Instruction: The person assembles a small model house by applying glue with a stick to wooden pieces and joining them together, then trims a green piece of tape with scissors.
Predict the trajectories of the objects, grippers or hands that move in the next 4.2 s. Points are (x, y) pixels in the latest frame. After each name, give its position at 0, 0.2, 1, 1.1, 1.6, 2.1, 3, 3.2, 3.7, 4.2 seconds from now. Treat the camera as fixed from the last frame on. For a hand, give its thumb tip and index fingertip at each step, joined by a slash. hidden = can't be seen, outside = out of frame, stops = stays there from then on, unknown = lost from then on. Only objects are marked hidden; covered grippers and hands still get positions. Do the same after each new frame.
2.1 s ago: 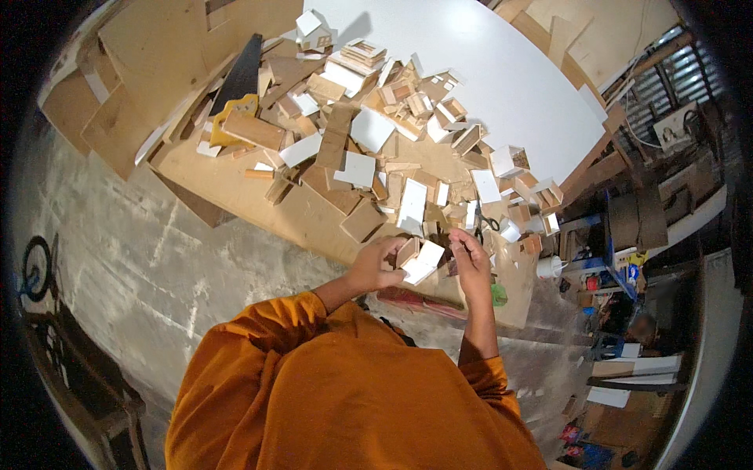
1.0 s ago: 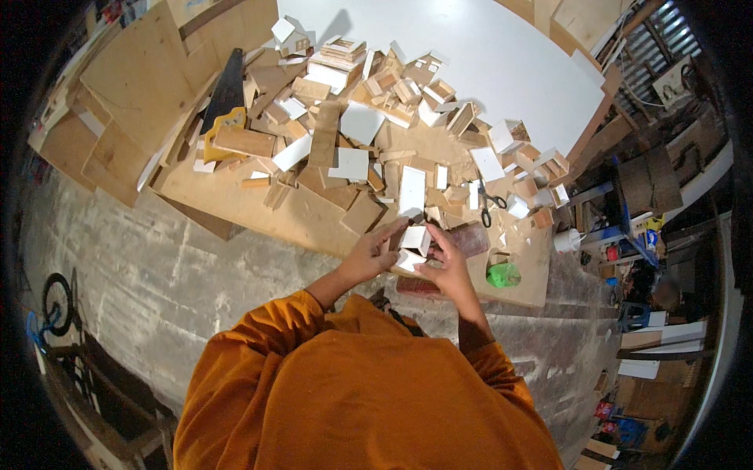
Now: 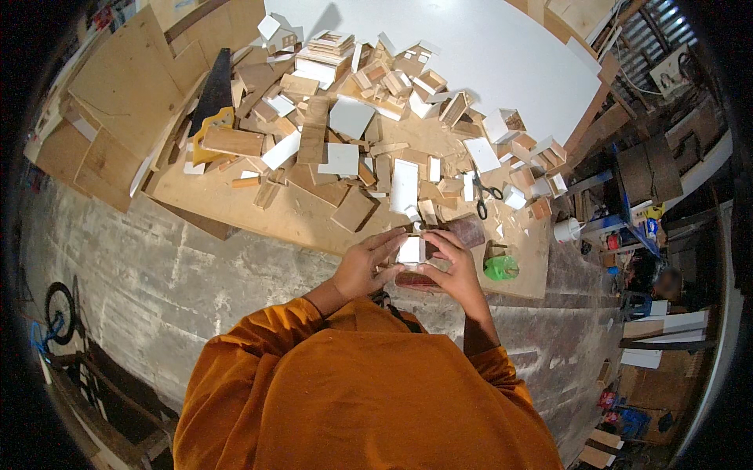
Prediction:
left hand: (400, 269)/(404, 235) (401, 269)/(407, 236) (400, 265)/(405, 237) (400, 264)/(404, 237) (394, 252)/(397, 229) (400, 238)/(407, 230) (399, 254)/(399, 229) (398, 264)/(402, 235) stops

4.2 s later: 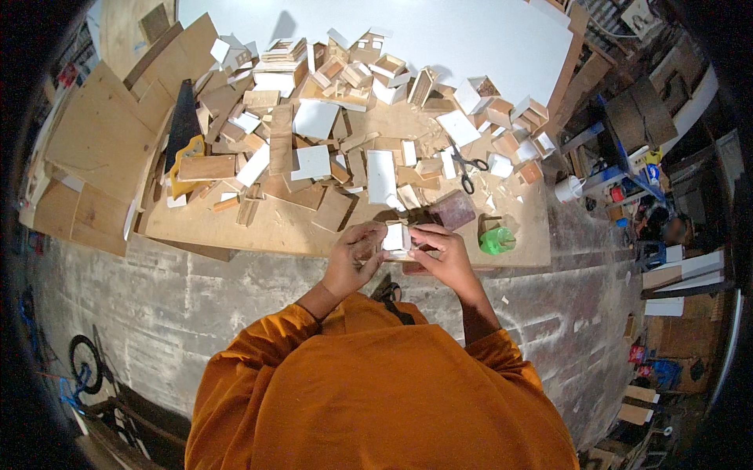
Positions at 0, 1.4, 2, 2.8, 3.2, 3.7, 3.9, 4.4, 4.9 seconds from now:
small white wooden model house: (397, 240) (398, 234) (390, 235) (392, 236) (392, 237) (389, 238) (389, 238) (409, 190) (407, 121)
left hand: (384, 254)/(384, 232) (390, 243)/(384, 204) (378, 250)/(379, 214) (381, 254)/(380, 217) (380, 253)/(379, 217) (380, 257)/(371, 217) (383, 256)/(376, 217) (380, 257)/(375, 220) (356, 254)/(357, 226)
right hand: (412, 253)/(410, 230) (403, 247)/(410, 211) (396, 254)/(407, 214) (399, 254)/(407, 215) (398, 254)/(406, 214) (393, 264)/(407, 217) (391, 260)/(402, 220) (409, 207)/(417, 184) (407, 129)/(415, 120)

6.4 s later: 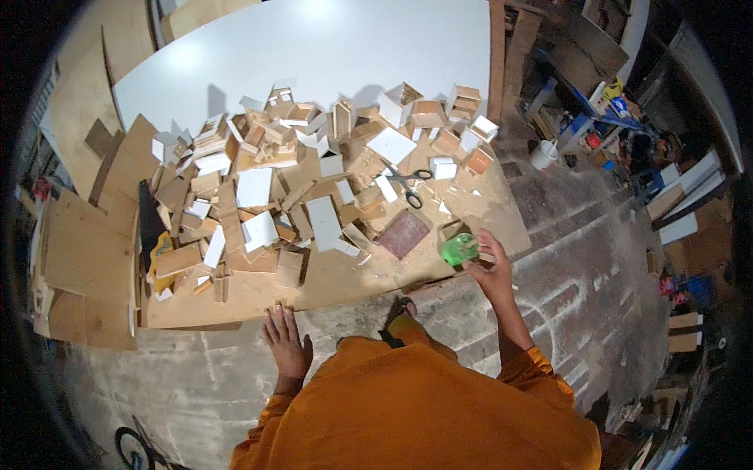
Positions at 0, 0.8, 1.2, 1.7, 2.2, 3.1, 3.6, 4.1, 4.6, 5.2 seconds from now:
green plastic cup: (459, 249) (446, 255) (438, 253) (285, 182) (300, 156) stops
curled white sheet: (444, 168) (444, 168) (444, 168) (444, 168) (444, 168) (444, 168) (444, 168) (444, 168) (439, 173) (407, 219)
left hand: (306, 338)/(287, 309) (419, 282)/(417, 239) (434, 271)/(427, 239) (300, 188)/(274, 180) (308, 169)/(291, 156) (305, 185)/(284, 168) (378, 274)/(383, 263) (370, 284)/(371, 265) (379, 284)/(379, 265) (408, 230)/(396, 215)
right hand: (465, 263)/(479, 231) (459, 255)/(458, 222) (444, 248)/(433, 225) (451, 236)/(443, 220) (438, 210)/(435, 200) (409, 200)/(406, 192) (395, 202)/(386, 179) (395, 204)/(387, 180) (444, 189)/(435, 162) (406, 240)/(398, 214)

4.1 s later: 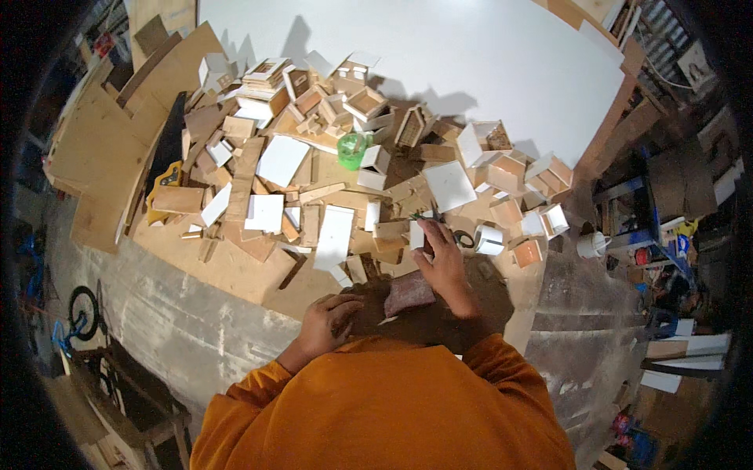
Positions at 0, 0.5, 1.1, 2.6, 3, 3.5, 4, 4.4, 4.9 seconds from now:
black-handled scissors: (454, 236) (454, 236) (454, 236) (418, 239) (434, 245) (431, 305) (418, 319) stops
curled white sheet: (488, 240) (484, 240) (419, 289) (356, 292) (358, 290) (370, 287) (379, 298) (380, 303) (382, 307)
left hand: (350, 320)/(360, 305) (358, 326)/(368, 310) (414, 299)/(412, 272) (348, 282)/(359, 280) (350, 281)/(361, 278) (362, 278)/(373, 272) (375, 289)/(383, 290) (380, 303)/(383, 297) (381, 306)/(381, 301)
right hand: (421, 250)/(426, 221) (480, 256)/(487, 224) (407, 305)/(414, 273) (411, 268)/(428, 245) (426, 261)/(437, 244) (425, 322)/(427, 297) (421, 344)/(416, 314) (424, 349)/(420, 318) (429, 351)/(421, 322)

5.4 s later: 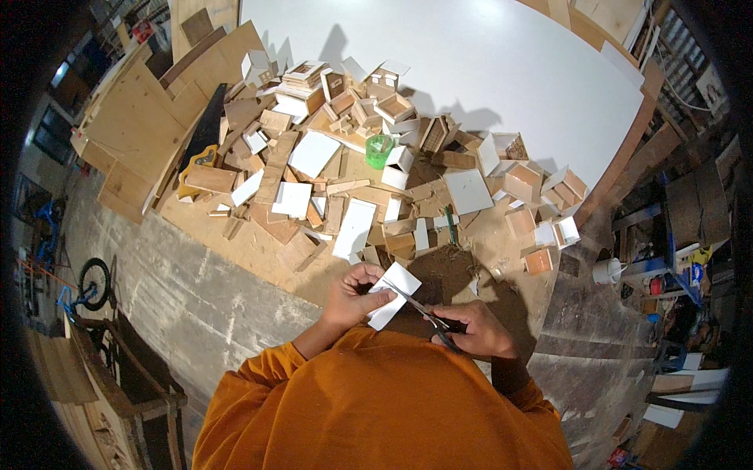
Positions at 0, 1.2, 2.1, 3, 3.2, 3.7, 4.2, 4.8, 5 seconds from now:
black-handled scissors: (425, 313) (422, 313) (460, 284) (461, 283) (460, 281) (467, 277) (460, 265) (432, 186) (431, 173)
curled white sheet: (392, 295) (387, 298) (362, 242) (305, 134) stops
small white rectangular strip: hidden hidden (413, 270) hidden hidden (424, 266) (424, 283) (409, 201) (411, 181)
left hand: (392, 295)/(389, 280) (393, 300)/(392, 275) (367, 231)/(364, 220) (407, 270)/(413, 263) (406, 267)/(411, 260) (422, 270)/(419, 269) (408, 285)/(413, 271) (380, 232)/(384, 218) (372, 241)/(376, 228)
right hand: (434, 341)/(431, 311) (428, 341)/(425, 318) (452, 295)/(455, 285) (449, 296)/(455, 284) (450, 296)/(456, 282) (454, 292)/(455, 281) (435, 283)/(444, 269) (419, 204)/(428, 187) (420, 185)/(426, 165)

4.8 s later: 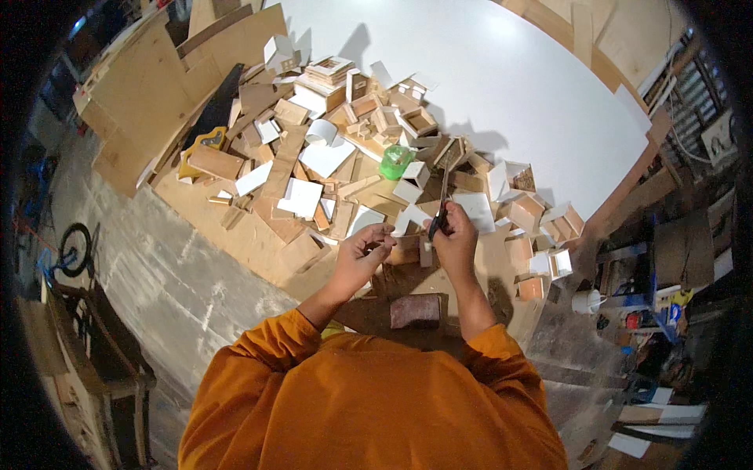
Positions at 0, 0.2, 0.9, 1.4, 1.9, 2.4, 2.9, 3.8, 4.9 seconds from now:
black-handled scissors: (442, 204) (441, 191) (438, 180) (441, 178) (444, 180) (438, 205) (446, 185) stops
small white rectangular strip: (418, 216) (421, 196) (420, 189) (423, 186) (423, 186) (408, 213) (419, 192) stops
left hand: (388, 244)/(392, 231) (379, 251)/(383, 239) (366, 266)/(369, 257) (366, 268)/(369, 259) (373, 261)/(377, 252) (391, 220)/(391, 212) (410, 191)/(403, 185) (406, 185)/(404, 175) (408, 185)/(401, 176)
right hand: (427, 220)/(438, 205) (429, 201)/(438, 183) (430, 194)/(441, 177) (431, 193)/(442, 176) (432, 194)/(444, 176) (417, 218)/(427, 203) (432, 198)/(443, 181) stops

